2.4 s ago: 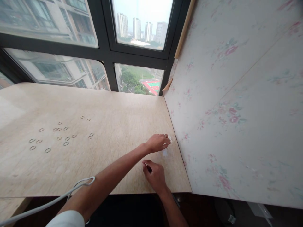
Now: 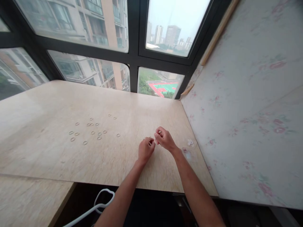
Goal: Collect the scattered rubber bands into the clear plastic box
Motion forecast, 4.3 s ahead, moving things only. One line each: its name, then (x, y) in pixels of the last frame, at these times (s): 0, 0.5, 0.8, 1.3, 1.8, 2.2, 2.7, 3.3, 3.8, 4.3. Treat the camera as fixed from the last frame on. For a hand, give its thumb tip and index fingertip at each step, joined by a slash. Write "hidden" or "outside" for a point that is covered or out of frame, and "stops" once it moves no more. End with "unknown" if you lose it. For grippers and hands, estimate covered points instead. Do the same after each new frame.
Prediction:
rubber band: (156, 136) (196, 150) hidden hidden hidden hidden hidden hidden hidden hidden
rubber band: (99, 138) (99, 138) (99, 138) (99, 138) (99, 139) (99, 140) (99, 141) (149, 140) (194, 148) hidden
left hand: (153, 142)/(154, 143) (153, 142)/(154, 142) (153, 142)/(154, 142) (153, 144)/(155, 144) (113, 137)/(113, 136) (100, 141)/(100, 142) (99, 142)/(98, 144) (149, 139)/(148, 141) (192, 148)/(193, 150) (192, 148)/(193, 147)
right hand: (155, 135)/(157, 135) (197, 150)/(193, 149) (197, 151)/(194, 148) (189, 167)/(186, 174) (189, 169)/(188, 179) stops

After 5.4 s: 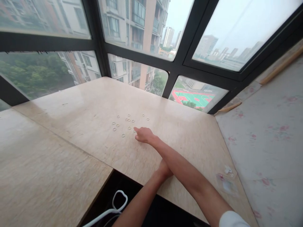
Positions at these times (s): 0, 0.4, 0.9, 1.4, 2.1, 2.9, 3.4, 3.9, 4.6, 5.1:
green rubber band: (134, 132) (134, 133) (136, 132) (145, 144) (209, 166) (235, 179) hidden hidden hidden hidden
rubber band: (123, 136) (123, 136) (123, 136) (123, 136) (123, 136) (123, 136) (123, 136) (123, 136) (126, 135) (149, 133)
right hand: (137, 136)/(136, 132) (137, 134)/(137, 136) (136, 136)/(137, 134) (147, 144)/(148, 143) (210, 163)/(210, 172) (239, 182)/(231, 176) (226, 193)/(218, 186) (221, 195)/(215, 191) stops

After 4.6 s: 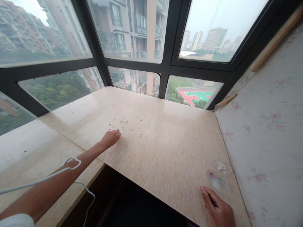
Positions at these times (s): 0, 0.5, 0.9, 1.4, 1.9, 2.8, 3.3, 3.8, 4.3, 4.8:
rubber band: (119, 134) (137, 132) (197, 157) (224, 176) hidden hidden hidden hidden hidden hidden
rubber band: (127, 122) (127, 122) (127, 122) (127, 122) (127, 122) (127, 122) (127, 122) (128, 122) (138, 123) (154, 138)
left hand: (117, 135)/(117, 138) (135, 136)/(134, 136) (195, 158)/(196, 160) (226, 176)/(232, 177) (222, 174)/(226, 176) (151, 146)/(153, 151) (148, 146)/(149, 153) (150, 146)/(149, 153) (152, 146)/(152, 152) (152, 145)/(150, 152)
right hand: (202, 192)/(200, 189) (203, 191)/(199, 188) (206, 189)/(200, 188) (207, 189)/(201, 188) (208, 189)/(201, 189) (155, 151)/(153, 150) (126, 123)/(127, 122) (130, 125)/(129, 125) (138, 125)/(136, 123) (152, 137)/(153, 141)

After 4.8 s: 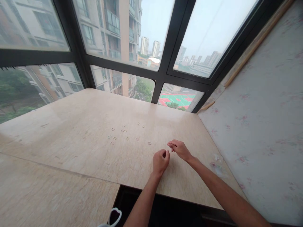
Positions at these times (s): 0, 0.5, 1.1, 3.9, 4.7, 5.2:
rubber band: (168, 144) (198, 153) (225, 163) hidden hidden hidden
rubber band: (110, 137) (110, 137) (110, 137) (124, 133) (221, 161) hidden
left hand: (167, 151)/(167, 158) (167, 151)/(166, 157) (168, 150)/(168, 154) (124, 133)/(121, 133) (220, 161)/(223, 163) (207, 155)/(206, 155)
right hand: (169, 144)/(168, 147) (200, 151)/(197, 155) (228, 163)/(225, 164) unknown

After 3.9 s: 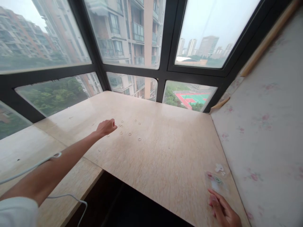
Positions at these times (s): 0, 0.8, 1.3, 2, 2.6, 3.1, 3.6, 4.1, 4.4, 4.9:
rubber band: (116, 127) (219, 173) hidden hidden hidden hidden hidden hidden hidden hidden
rubber band: (139, 139) (139, 139) (139, 139) (139, 139) (140, 139) (148, 142) (200, 164) (217, 179) hidden hidden
left hand: (115, 127)/(114, 127) (216, 173)/(221, 176) (198, 162)/(199, 162) (160, 154)/(163, 157) unknown

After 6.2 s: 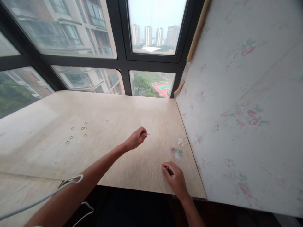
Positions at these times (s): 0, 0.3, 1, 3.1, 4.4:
rubber band: (147, 134) (172, 149) hidden hidden hidden
rubber band: (82, 128) (82, 128) (82, 128) (76, 133) (179, 156)
left hand: (145, 134)/(146, 136) (170, 149)/(172, 149) (138, 151)/(140, 151) (130, 153)/(130, 157) (129, 150)/(132, 149)
right hand: (165, 167)/(161, 167) (166, 167)/(162, 167) (165, 167)/(162, 167) (76, 129)/(81, 131) (178, 158)/(178, 155)

